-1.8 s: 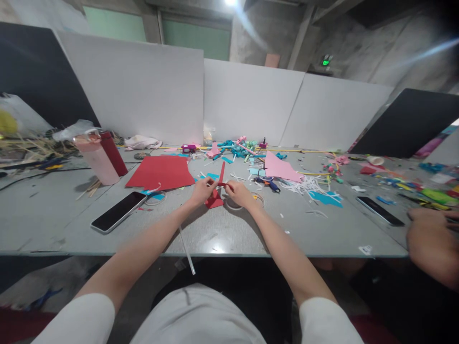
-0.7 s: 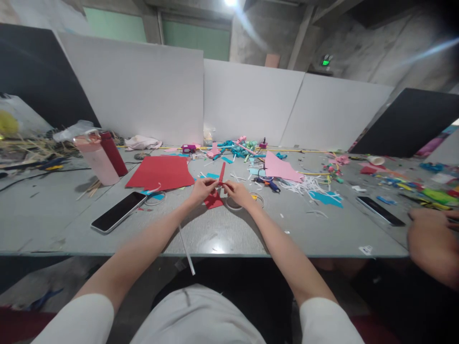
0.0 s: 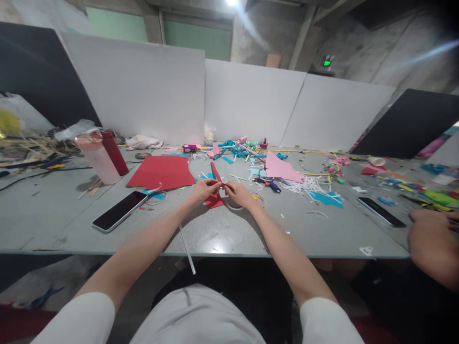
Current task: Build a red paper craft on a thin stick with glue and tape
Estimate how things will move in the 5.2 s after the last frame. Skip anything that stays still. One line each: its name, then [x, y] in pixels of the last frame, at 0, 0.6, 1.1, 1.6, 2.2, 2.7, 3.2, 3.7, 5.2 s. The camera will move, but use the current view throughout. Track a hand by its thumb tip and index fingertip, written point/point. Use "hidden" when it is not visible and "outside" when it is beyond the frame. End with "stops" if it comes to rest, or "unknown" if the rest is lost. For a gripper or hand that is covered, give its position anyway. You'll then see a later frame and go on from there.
thin white tape roll: [235, 204] [235, 204] [235, 204] [235, 204] [235, 204] [235, 204] [235, 204] [235, 204] [227, 190]
left hand: [223, 183]/[221, 188] [224, 183]/[221, 188] [221, 181]/[219, 185] [217, 183]/[222, 177] [218, 187]/[226, 179] [219, 188]/[229, 175] [219, 189]/[229, 179] [213, 189]/[224, 176] [217, 182]/[220, 184]
right hand: [225, 188]/[223, 192] [225, 188]/[224, 193] [226, 188]/[226, 193] [225, 187]/[228, 194] [226, 187]/[229, 196] [224, 182]/[226, 193] [223, 186]/[227, 198] [230, 190]/[233, 196] [227, 187]/[222, 185]

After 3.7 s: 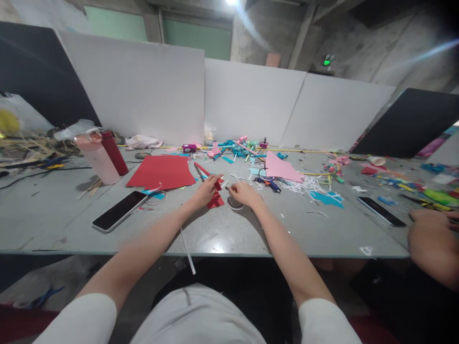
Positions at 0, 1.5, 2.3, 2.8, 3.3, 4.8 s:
thin white tape roll: [235, 202] [227, 190] [227, 188] [232, 192] [231, 199] [230, 200]
left hand: [213, 189]/[224, 175] [217, 182]/[220, 184] [219, 184]/[220, 185] [219, 184]/[220, 185] [219, 182]/[221, 175] [218, 183]/[224, 179]
right hand: [230, 189]/[233, 195] [228, 186]/[222, 184] [229, 184]/[226, 185] [232, 182]/[232, 185] [231, 189]/[230, 188] [222, 184]/[222, 185]

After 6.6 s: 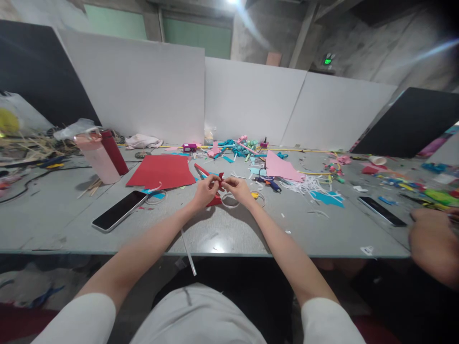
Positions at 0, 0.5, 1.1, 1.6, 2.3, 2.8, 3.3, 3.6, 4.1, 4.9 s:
dark blue hot glue gun: [272, 183] [272, 183] [272, 183] [273, 184] [270, 180] [273, 169] [260, 164] [256, 165] [244, 169] [238, 170]
right hand: [221, 184]/[222, 186] [221, 187]/[219, 186] [243, 186]/[242, 183] [259, 180]/[262, 178] [266, 183]/[275, 183] [267, 176]/[276, 176] [254, 170]/[261, 169] [252, 171]/[257, 169] [243, 176]/[246, 173] [237, 177]/[241, 176]

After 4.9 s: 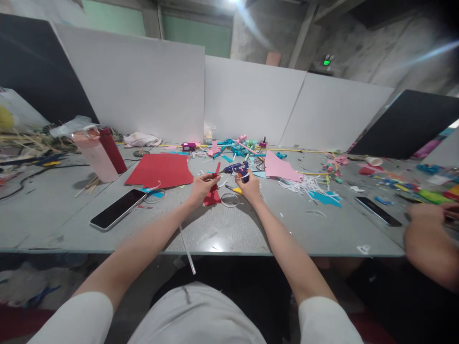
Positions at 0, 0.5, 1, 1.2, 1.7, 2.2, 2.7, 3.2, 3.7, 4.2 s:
dark blue hot glue gun: [237, 169] [237, 169] [244, 169] [238, 170] [235, 172] [293, 163] [290, 165] [276, 166] stops
left hand: [222, 177]/[219, 178] [221, 177]/[219, 178] [223, 182]/[222, 182] [224, 185]/[224, 185] [224, 186]/[225, 186] [224, 185]/[226, 186] [224, 184]/[225, 184] [218, 181]/[221, 180] stops
right hand: [236, 177]/[240, 176] [235, 178]/[239, 176] [232, 177]/[237, 179] [226, 183]/[227, 183] [226, 184]/[227, 185] [286, 172]/[286, 170] [284, 173]/[285, 172] [271, 170]/[273, 171] stops

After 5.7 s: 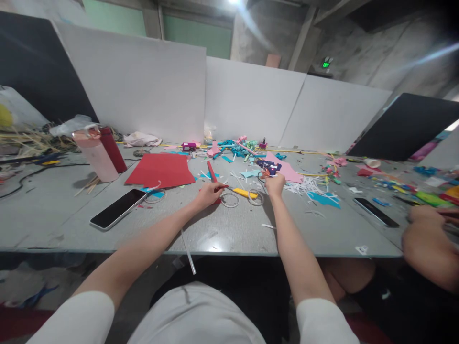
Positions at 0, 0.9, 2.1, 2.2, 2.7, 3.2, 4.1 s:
dark blue hot glue gun: [270, 167] [264, 167] [270, 169] [270, 169] [252, 171] [244, 173] [244, 173]
right hand: [262, 171]/[264, 173] [256, 174]/[257, 176] [263, 173]/[265, 175] [264, 173]/[265, 175] [247, 176]/[249, 178] [239, 180]/[243, 179] [241, 177]/[240, 179]

